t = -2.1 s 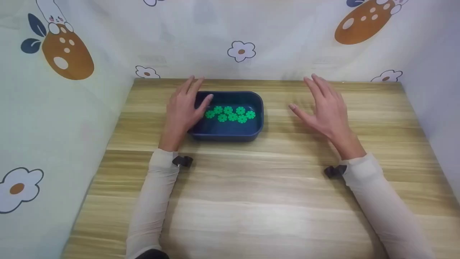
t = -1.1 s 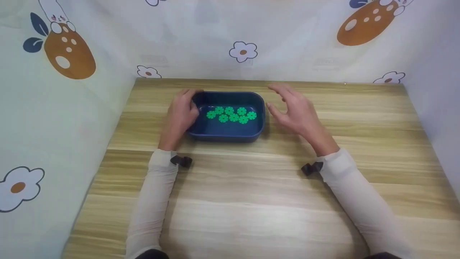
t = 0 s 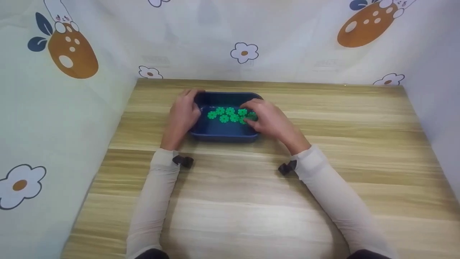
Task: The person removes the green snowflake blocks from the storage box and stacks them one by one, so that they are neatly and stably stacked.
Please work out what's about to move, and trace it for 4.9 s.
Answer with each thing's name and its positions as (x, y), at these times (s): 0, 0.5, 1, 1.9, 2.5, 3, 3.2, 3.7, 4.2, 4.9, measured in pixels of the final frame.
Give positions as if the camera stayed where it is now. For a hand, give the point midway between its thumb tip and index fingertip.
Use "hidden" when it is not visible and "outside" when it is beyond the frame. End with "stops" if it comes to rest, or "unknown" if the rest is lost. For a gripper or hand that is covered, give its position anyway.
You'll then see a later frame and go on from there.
green snowflake block: (243, 120) (243, 120) (243, 120) (242, 118) (241, 112) (247, 102) (253, 103) (271, 110) (279, 116) (280, 121)
right hand: (240, 117) (240, 123) (238, 123) (238, 121) (236, 115) (242, 104) (249, 105) (267, 113) (275, 120) (275, 125)

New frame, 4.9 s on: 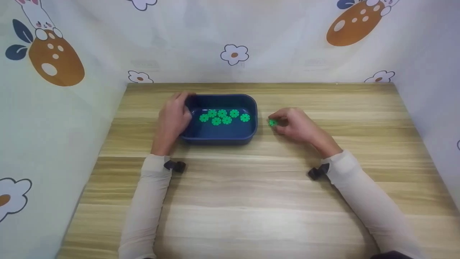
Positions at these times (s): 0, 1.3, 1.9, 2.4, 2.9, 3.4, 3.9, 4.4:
right hand: (268, 126) (267, 124) (253, 111) (239, 110) (237, 116) (242, 117) (242, 118) (237, 123)

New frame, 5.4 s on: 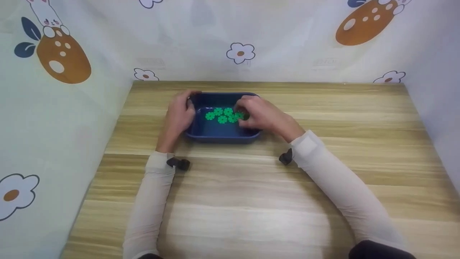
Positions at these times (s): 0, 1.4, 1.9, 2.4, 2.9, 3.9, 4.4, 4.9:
green snowflake block: (240, 116) (256, 114) (265, 120) (274, 118) (279, 121) stops
right hand: (234, 119) (252, 118) (261, 124) (270, 124) (276, 126) stops

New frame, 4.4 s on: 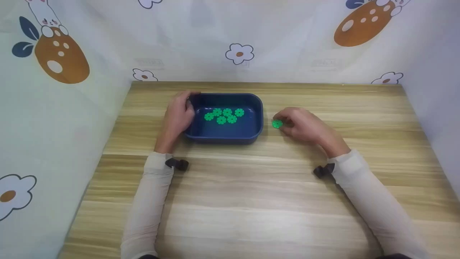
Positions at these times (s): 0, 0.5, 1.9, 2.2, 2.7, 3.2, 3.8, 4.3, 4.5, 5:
right hand: (275, 127) (275, 127) (274, 124) (273, 118) (258, 110) (241, 113) (227, 116) (225, 120) stops

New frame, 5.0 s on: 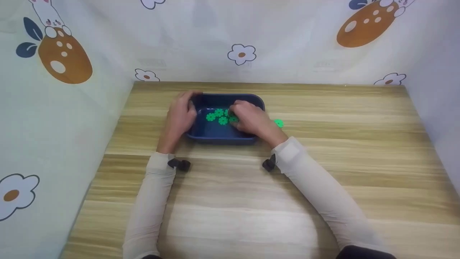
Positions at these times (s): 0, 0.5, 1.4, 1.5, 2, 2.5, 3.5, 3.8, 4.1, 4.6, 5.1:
green snowflake block: (233, 119) (233, 120) (233, 122) (233, 122) (230, 118) (229, 114) (251, 115) (259, 116) (269, 114) (279, 118) (280, 121)
right hand: (228, 122) (229, 122) (228, 125) (228, 125) (224, 122) (224, 116) (244, 119) (253, 120) (264, 118) (274, 122) (275, 125)

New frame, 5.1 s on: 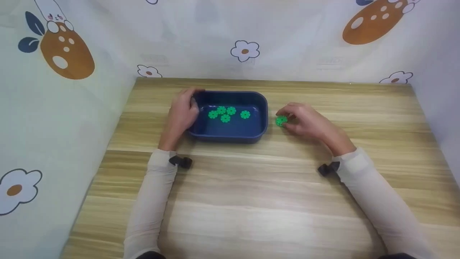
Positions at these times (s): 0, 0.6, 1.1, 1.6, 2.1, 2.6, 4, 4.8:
right hand: (278, 123) (278, 124) (278, 124) (277, 123) (277, 124) (275, 121) (244, 113) (238, 116)

